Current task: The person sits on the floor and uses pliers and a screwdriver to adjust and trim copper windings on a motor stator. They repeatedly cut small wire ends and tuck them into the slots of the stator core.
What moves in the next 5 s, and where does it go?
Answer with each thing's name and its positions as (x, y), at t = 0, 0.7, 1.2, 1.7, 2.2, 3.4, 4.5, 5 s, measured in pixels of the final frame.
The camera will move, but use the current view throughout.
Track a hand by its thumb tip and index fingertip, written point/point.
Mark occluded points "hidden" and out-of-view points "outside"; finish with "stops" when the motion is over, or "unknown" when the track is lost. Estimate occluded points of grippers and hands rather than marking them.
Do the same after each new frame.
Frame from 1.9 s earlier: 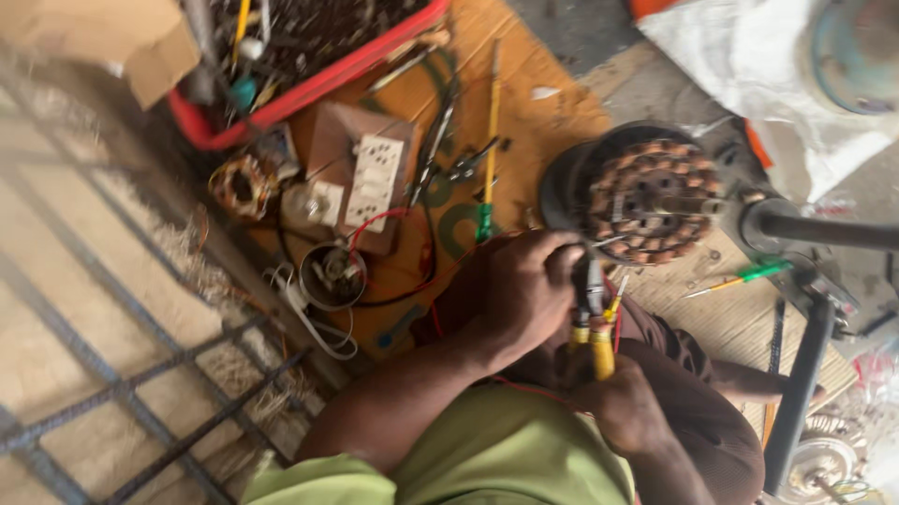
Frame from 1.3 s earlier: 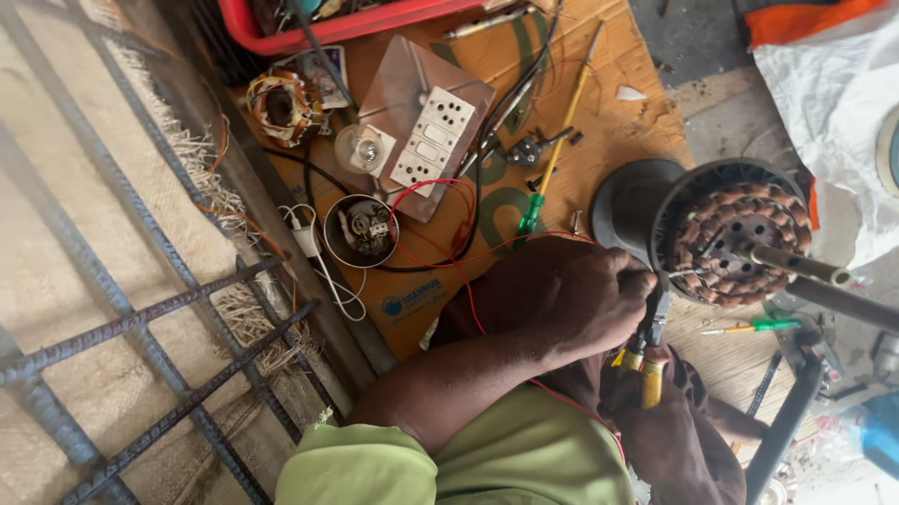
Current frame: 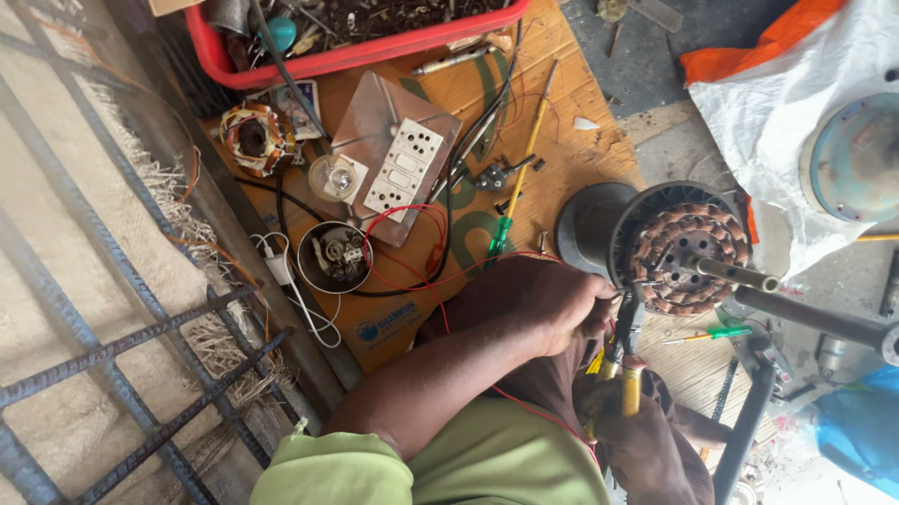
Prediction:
yellow-handled pliers: (622, 356) (596, 350) (588, 343) (572, 341) (560, 337) (620, 379) stops
left hand: (620, 281)/(625, 293) (591, 282)/(586, 286) (586, 279)/(584, 274) (579, 279)/(578, 273) (570, 270)/(570, 267) (596, 280)/(602, 270) (567, 276)/(565, 266) (568, 270)/(567, 265)
right hand: (596, 425)/(586, 406) (566, 428)/(542, 385) (544, 413)/(546, 399) (537, 378)/(527, 389) (533, 381)/(527, 384) (612, 286)/(619, 271) (607, 282)/(613, 264) (613, 280)/(617, 263)

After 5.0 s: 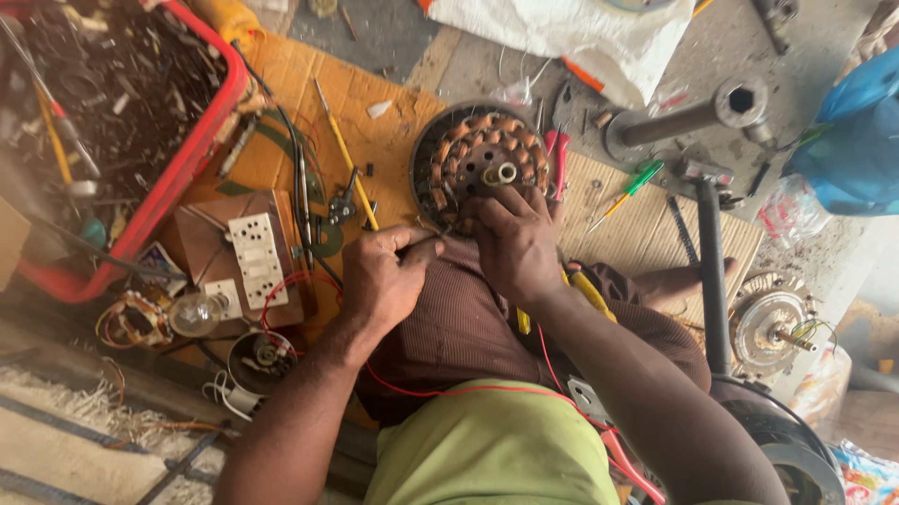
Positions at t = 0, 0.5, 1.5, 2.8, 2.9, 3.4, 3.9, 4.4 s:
yellow-handled pliers: (565, 292) (570, 285) (493, 289) (501, 284) (499, 287) (509, 281) stops
left hand: (437, 243)/(436, 239) (437, 241)/(435, 235) (436, 233)/(446, 233) (450, 222)/(455, 237) (452, 224)/(457, 239) (455, 215)/(466, 233) (455, 227)/(455, 229) (463, 224)/(462, 224)
right hand: (476, 224)/(467, 209) (534, 269)/(564, 261) (506, 349)/(494, 347) (517, 368)/(503, 369) (523, 378)/(492, 352) (525, 361)/(516, 361) (526, 370)/(519, 366) (533, 368)/(508, 356)

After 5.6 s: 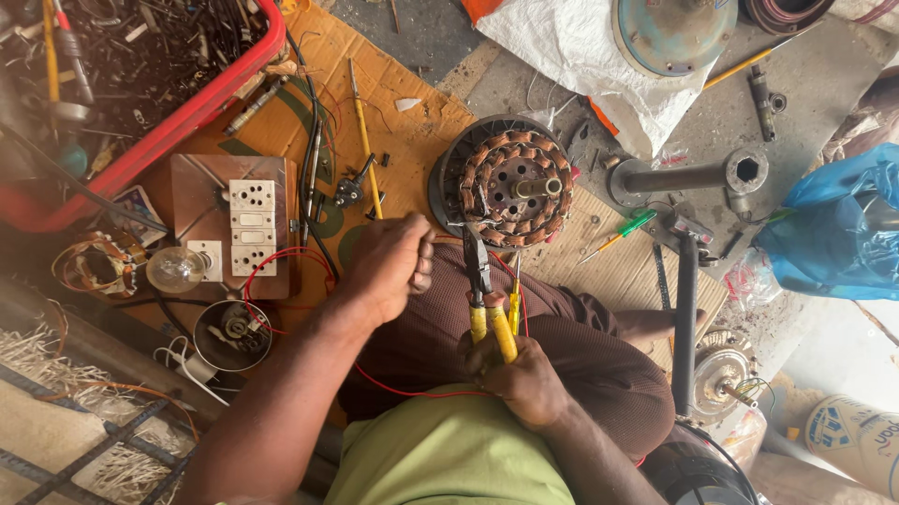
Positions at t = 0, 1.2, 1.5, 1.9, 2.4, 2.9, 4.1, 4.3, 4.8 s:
yellow-handled pliers: (485, 296) (489, 298) (495, 296) (492, 301) (480, 298) (510, 322) (486, 294) (483, 293) (469, 287)
short piece of sleeved wire: (449, 240) hidden hidden hidden (471, 227) (465, 230) hidden hidden hidden
left hand: (428, 216)/(431, 240) (463, 227)/(460, 233) (468, 225)/(465, 229) (461, 231)/(461, 229) (452, 224)/(447, 244) (445, 231)/(441, 230) (464, 201)/(478, 195) (453, 202)/(458, 181) (441, 223)/(455, 206)
right hand: (489, 384)/(473, 374) (485, 375)/(480, 371) (496, 379)/(482, 372) (488, 360)/(480, 369) (480, 373)/(472, 368) (531, 411)/(498, 385) (500, 396)/(478, 362) (497, 395)/(472, 358) (478, 394)/(458, 353)

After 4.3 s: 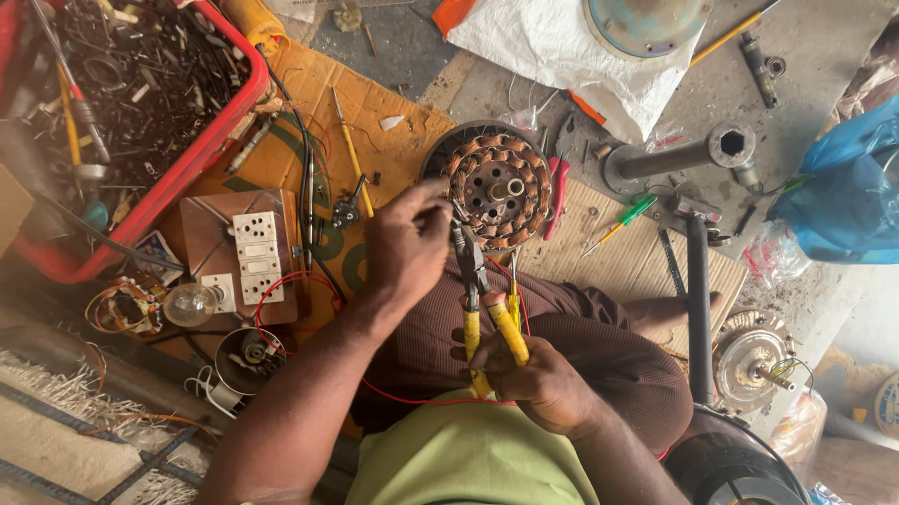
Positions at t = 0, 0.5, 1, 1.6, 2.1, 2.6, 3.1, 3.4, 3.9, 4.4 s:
yellow-handled pliers: (482, 297) (467, 293) (462, 297) (458, 299) (462, 291) (455, 296) (450, 302) (453, 317) (487, 302) (475, 293)
short piece of sleeved wire: hidden hidden (435, 236) hidden hidden hidden hidden (380, 188) hidden hidden
left hand: (443, 211)/(446, 190) (432, 233)/(442, 215) (426, 237)/(430, 232) (427, 233)/(426, 227) (438, 208)/(440, 206) (428, 215)/(430, 209) (413, 223)/(417, 217) (366, 194)/(367, 186) (465, 211)/(464, 202) (452, 219)/(462, 208)
right hand: (506, 398)/(477, 363) (485, 398)/(462, 359) (471, 391)/(443, 367) (472, 393)/(441, 362) (478, 384)/(453, 352) (467, 398)/(437, 348) (470, 409)/(431, 361) (488, 421)/(445, 393) (515, 409)/(486, 374) (494, 395)/(472, 356)

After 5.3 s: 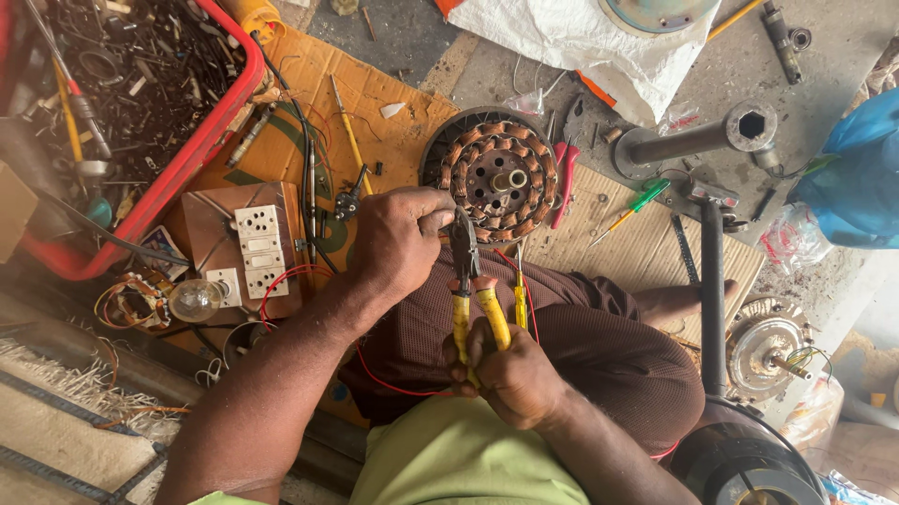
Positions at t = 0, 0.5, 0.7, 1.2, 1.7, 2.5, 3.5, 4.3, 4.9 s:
left hand: (450, 214)/(452, 206) (449, 217)/(449, 203) (444, 212)/(448, 203) (449, 201)/(451, 200) (465, 206)/(463, 196) (457, 198)/(440, 210) (449, 206)/(442, 211) (437, 193)/(417, 217) (443, 204)/(438, 202)
right hand: (478, 384)/(470, 349) (477, 384)/(468, 352) (485, 388)/(466, 356) (479, 383)/(452, 345) (494, 394)/(460, 347) (464, 382)/(447, 339) (480, 381)/(469, 344) (465, 379)/(467, 349) (452, 374)/(455, 348)

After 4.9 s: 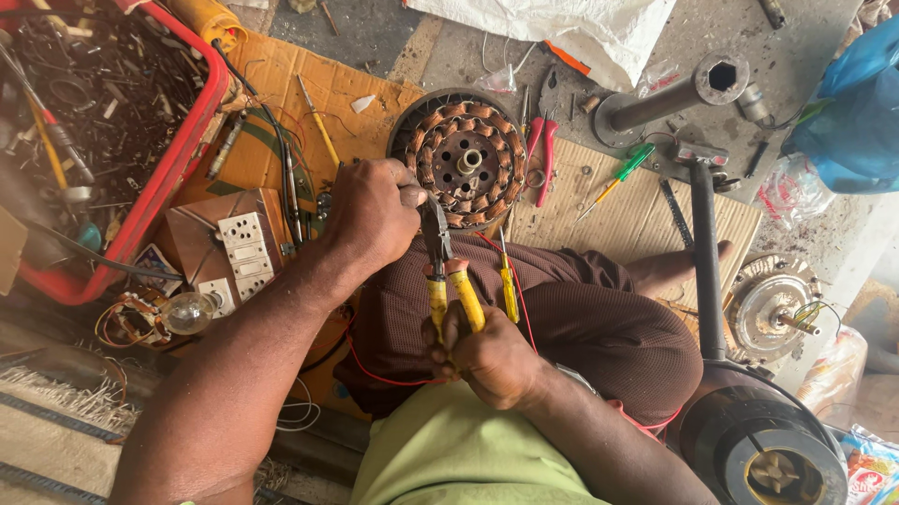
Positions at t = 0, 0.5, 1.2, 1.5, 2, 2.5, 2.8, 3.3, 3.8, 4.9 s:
yellow-handled pliers: (445, 268) (451, 266) (501, 305) (547, 295) (537, 244) (534, 232) (529, 232) (539, 229) (615, 285) (595, 268)
left hand: (421, 193)/(416, 192) (433, 189)/(424, 193) (441, 176)/(432, 167) (439, 171)/(432, 163) (455, 169)/(450, 156) (472, 155)/(465, 152) (480, 166)/(474, 157) (489, 170)/(482, 157) (434, 184)/(439, 176) (430, 224)/(423, 226)
right hand: (446, 362)/(447, 336) (471, 364)/(445, 330) (535, 409)/(495, 375) (556, 366)/(565, 369) (553, 304)/(541, 251) (557, 298)/(548, 240) (550, 312)/(545, 241) (572, 290)/(568, 266) (645, 348)/(630, 300) (593, 287)/(610, 282)

